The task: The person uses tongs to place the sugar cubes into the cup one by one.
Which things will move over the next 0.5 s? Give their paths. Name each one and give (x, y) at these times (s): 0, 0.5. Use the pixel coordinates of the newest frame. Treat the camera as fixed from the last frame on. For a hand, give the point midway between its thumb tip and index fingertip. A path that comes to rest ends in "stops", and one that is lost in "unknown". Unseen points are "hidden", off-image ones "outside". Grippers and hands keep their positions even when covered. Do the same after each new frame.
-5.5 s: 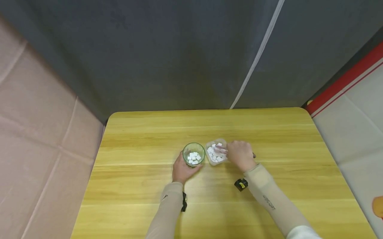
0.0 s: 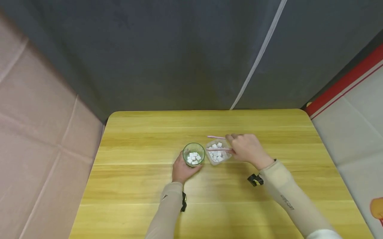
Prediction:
pink tongs: (224, 144) (226, 152)
right hand: (229, 147) (234, 155)

